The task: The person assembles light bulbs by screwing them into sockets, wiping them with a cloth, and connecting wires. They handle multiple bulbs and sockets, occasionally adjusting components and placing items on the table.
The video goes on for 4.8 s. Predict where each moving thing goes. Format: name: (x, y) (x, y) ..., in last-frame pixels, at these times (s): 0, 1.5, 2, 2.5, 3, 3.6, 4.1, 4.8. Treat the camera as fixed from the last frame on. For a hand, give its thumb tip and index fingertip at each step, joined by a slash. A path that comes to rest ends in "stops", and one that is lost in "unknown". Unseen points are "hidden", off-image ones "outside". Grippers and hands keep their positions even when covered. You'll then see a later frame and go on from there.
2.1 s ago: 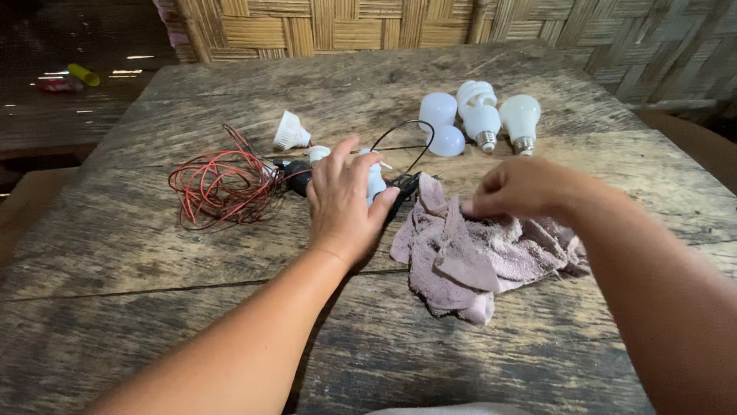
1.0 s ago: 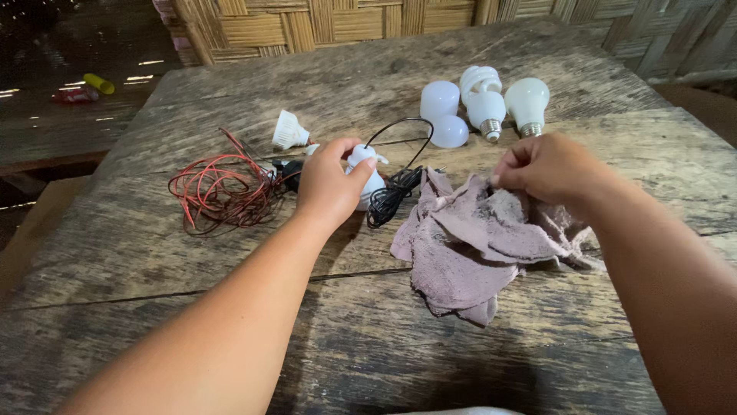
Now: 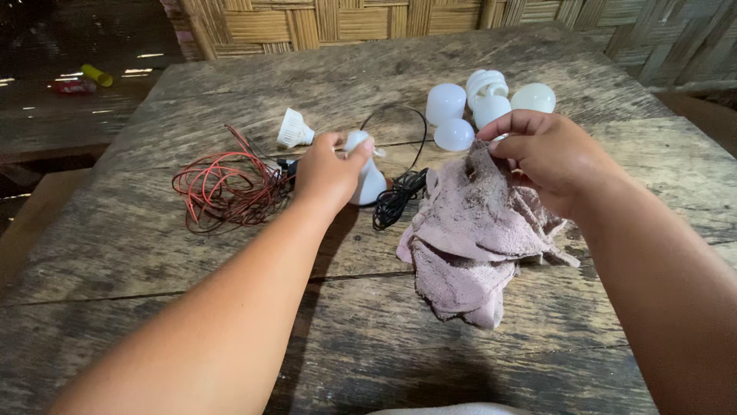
pink cloth rag: (474, 233) (492, 204) (450, 241) (454, 247) (463, 238) (475, 221) (462, 241) (476, 232)
bundled black cord: (397, 197) (400, 215) (390, 227) (392, 230) (392, 220) (397, 197) (407, 196) (418, 189)
left hand: (372, 142)/(338, 140) (371, 149)/(367, 141) (404, 160)/(396, 155) (400, 167)/(392, 165) (400, 148)/(398, 139) (388, 134)/(390, 140) (376, 135)/(378, 142) (408, 130)/(403, 128)
right hand: (488, 147)/(479, 142) (529, 92)/(531, 97) (418, 159)/(415, 150) (420, 166)/(425, 156) (441, 145)/(450, 144) (476, 106)/(481, 107) (443, 147)/(451, 142) (442, 137)/(452, 129)

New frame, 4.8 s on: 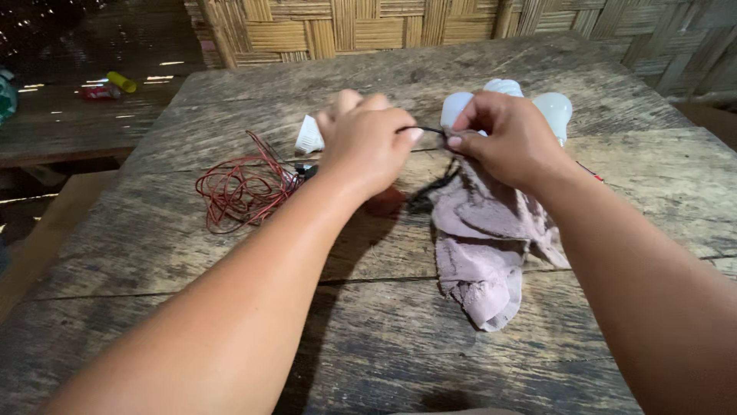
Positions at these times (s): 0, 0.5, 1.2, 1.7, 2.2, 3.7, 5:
pink cloth rag: (489, 236) (473, 225) (486, 239) (473, 253) stops
white plastic bulb housing: hidden hidden (365, 162) (366, 160) (369, 167) hidden (369, 185)
bundled black cord: (428, 194) (400, 201) (392, 183) (392, 184) (391, 195) (434, 148) (409, 148)
left hand: (418, 136)/(413, 134) (406, 142)/(407, 145) (359, 145)/(365, 152) (374, 150)/(364, 133) (374, 140)/(374, 133) (424, 152)/(419, 151) (358, 181)/(361, 142)
right hand: (452, 143)/(461, 136) (459, 126)/(464, 123) (483, 174)/(486, 177) (436, 203)/(448, 196) (416, 190)/(421, 178) (455, 112)/(456, 111) (460, 98)/(465, 90)

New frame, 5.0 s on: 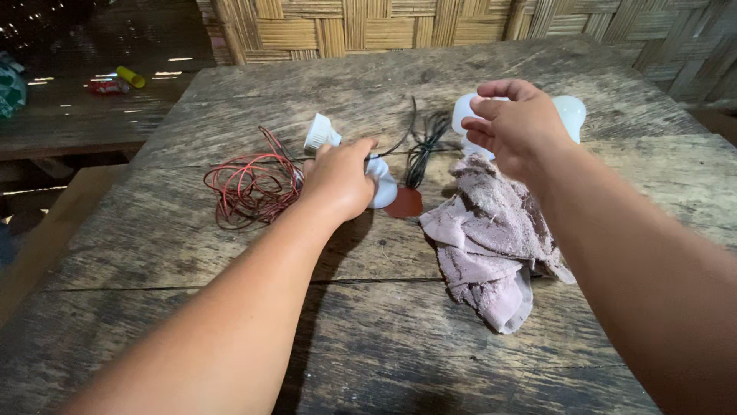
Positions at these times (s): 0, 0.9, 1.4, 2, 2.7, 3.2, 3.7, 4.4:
pink cloth rag: (489, 240) (472, 231) (467, 257) (466, 253) (473, 235) (480, 229) (476, 244) (474, 221)
white plastic bulb housing: (381, 186) (398, 196) (401, 202) (401, 201) (403, 195) (415, 147) (438, 162) (416, 136)
bundled black cord: (423, 150) (408, 144) (408, 144) (408, 144) (408, 144) (403, 176) (408, 179) hidden
left hand: (370, 182)/(374, 143) (405, 180)/(388, 162) (413, 183)/(395, 170) (411, 183)/(401, 169) (416, 205)/(389, 185) (400, 128)/(388, 145) (406, 110)/(404, 138) (419, 153)/(391, 157)
right hand: (476, 101)/(481, 93) (452, 140)/(453, 147) (418, 170)/(416, 162) (423, 179)/(421, 172) (481, 152)/(485, 143) (491, 131)/(490, 130) (465, 136)/(468, 130) (511, 111)/(510, 112)

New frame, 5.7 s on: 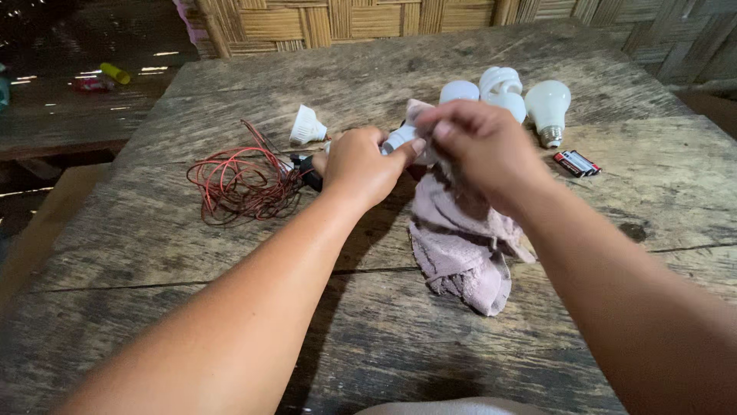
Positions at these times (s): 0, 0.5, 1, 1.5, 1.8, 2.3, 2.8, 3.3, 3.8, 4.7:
pink cloth rag: (461, 231) (468, 222) (466, 236) (476, 236) stops
white plastic bulb housing: (405, 141) (425, 150) (425, 164) (419, 153) (387, 160) (382, 166) (394, 145) (398, 135) (400, 133) (411, 144)
round LED circuit board: hidden hidden hidden hidden hidden hidden (411, 131) (410, 124) (418, 125) (444, 113)
left hand: (422, 146)/(388, 160) (428, 173)/(400, 154) (436, 176)/(408, 157) (410, 173)/(396, 140) (382, 182)/(372, 145) (378, 189)/(366, 152) (395, 175)/(381, 140) (398, 164)/(385, 132) (399, 163)/(386, 127) (404, 173)/(396, 138)
right hand: (442, 128)/(427, 128) (474, 100)/(461, 91) (432, 141)/(429, 138) (481, 150)/(485, 149) (499, 166)/(476, 150) (407, 202)/(396, 154) (420, 162)/(408, 118) (416, 146)/(412, 115) (429, 147)/(428, 118) (462, 135)/(454, 104)

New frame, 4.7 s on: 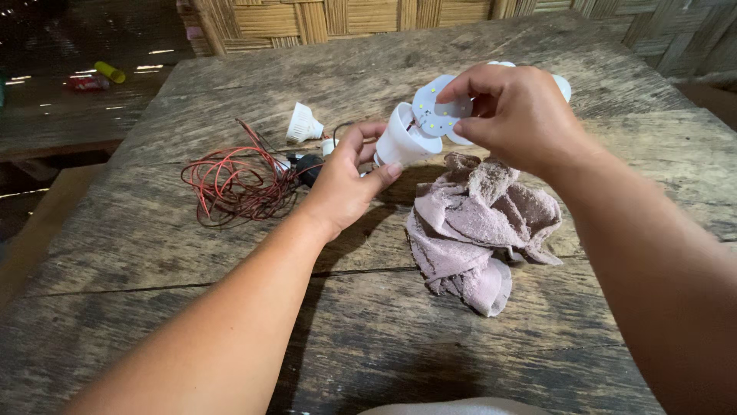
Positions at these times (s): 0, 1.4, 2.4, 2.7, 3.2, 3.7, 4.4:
white plastic bulb housing: (405, 139) (411, 176) hidden hidden (367, 183) (367, 184) (396, 156)
round LED circuit board: (439, 107) (465, 98) (478, 104) (466, 111) (441, 117) (428, 115) (434, 94)
left hand: (399, 169)/(390, 133) (435, 138)/(434, 143) (440, 140)/(436, 145) (430, 135)/(428, 149) (398, 201)/(380, 119) (354, 214)/(362, 162) (390, 195)/(371, 142)
right hand: (457, 129)/(448, 98) (478, 103)/(485, 92) (492, 104)/(500, 98) (481, 114)/(488, 96) (456, 119)/(459, 102) (444, 115)/(448, 99) (451, 91)/(455, 82)

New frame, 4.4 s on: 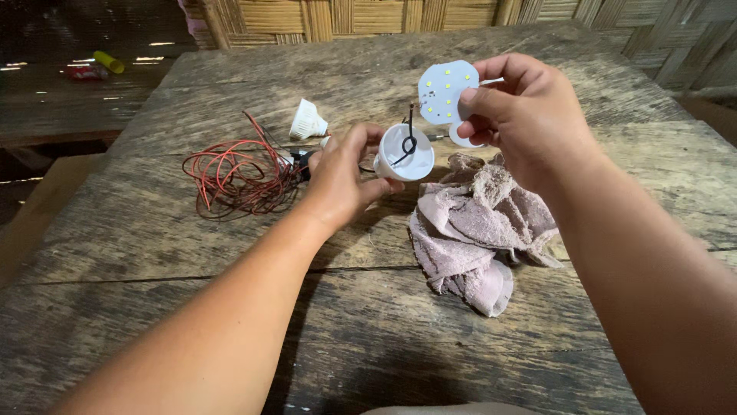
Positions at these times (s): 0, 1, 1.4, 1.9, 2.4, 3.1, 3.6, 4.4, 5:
white plastic bulb housing: (404, 153) (416, 139) (423, 146) (424, 148) (425, 149) (425, 149) (429, 149) (416, 153) (460, 115)
bundled black cord: hidden hidden hidden (386, 162) (387, 163) (388, 166) (391, 168) (396, 152) (399, 143)
round LED circuit board: (447, 92) (437, 101) (447, 112) (431, 137) (433, 133) (426, 142) (430, 145) (416, 143) (463, 100)
left hand: (396, 192)/(379, 139) (420, 174)/(393, 127) (425, 186)/(409, 119) (417, 183)/(406, 117) (420, 183)/(408, 119) (425, 182)/(409, 121) (434, 184)/(420, 124) (425, 191)/(400, 109) (365, 151)/(372, 144)
right hand: (464, 90)/(468, 81) (466, 95)/(459, 91) (473, 98)/(468, 94) (454, 130)/(453, 124) (460, 126)/(457, 118) (447, 131)/(454, 130) (445, 135)/(454, 126) (425, 174)/(422, 120) (461, 124)/(476, 92)

